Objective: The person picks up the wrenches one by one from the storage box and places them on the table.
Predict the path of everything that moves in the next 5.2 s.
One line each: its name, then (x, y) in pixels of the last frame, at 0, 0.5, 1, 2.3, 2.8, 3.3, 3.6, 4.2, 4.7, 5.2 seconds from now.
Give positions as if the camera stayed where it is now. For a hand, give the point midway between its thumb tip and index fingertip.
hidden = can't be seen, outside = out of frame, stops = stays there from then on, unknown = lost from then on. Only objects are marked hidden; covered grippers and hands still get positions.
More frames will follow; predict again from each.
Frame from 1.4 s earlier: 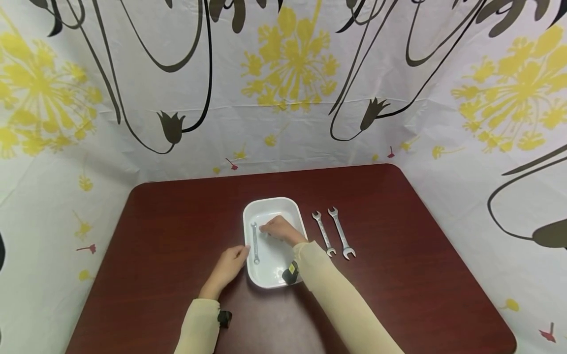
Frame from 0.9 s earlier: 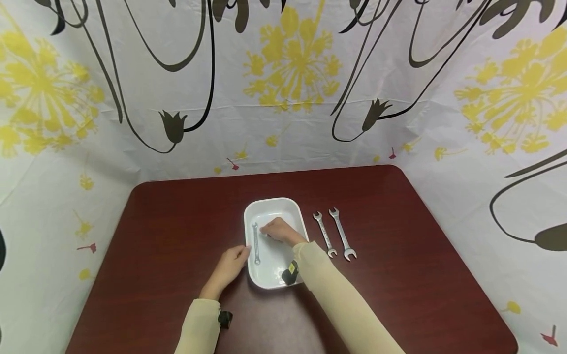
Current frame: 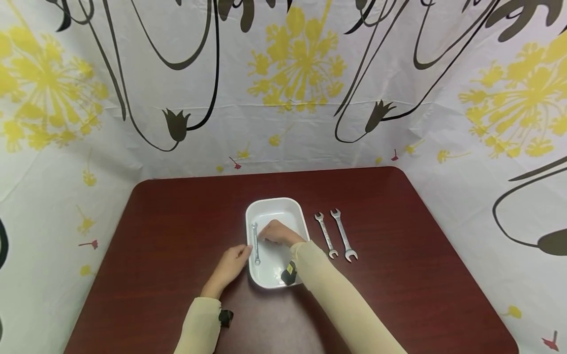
small silver combination wrench: (256, 244) (254, 244) (253, 244) (255, 243) (257, 240) (259, 237) (260, 235) (264, 232) (269, 229) (275, 227)
right hand: (268, 238) (266, 241) (264, 243) (265, 242) (268, 240) (269, 238) (271, 237) (269, 233) (273, 232) (281, 230)

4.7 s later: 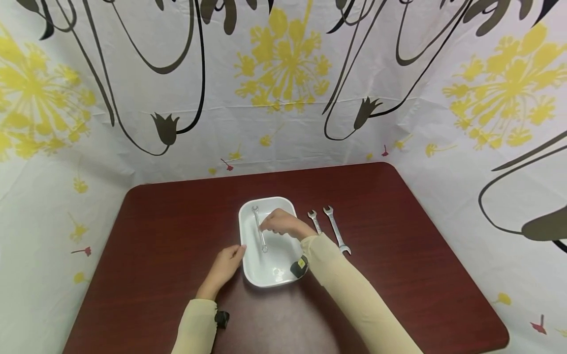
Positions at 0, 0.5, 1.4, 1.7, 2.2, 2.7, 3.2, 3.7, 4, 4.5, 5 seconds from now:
small silver combination wrench: (260, 228) (266, 226) (287, 222) (295, 222) (314, 220) (332, 222) (347, 224) (351, 231) stops
right hand: (265, 231) (273, 229) (293, 223) (301, 223) (323, 221) (341, 223) (354, 225) (358, 231) stops

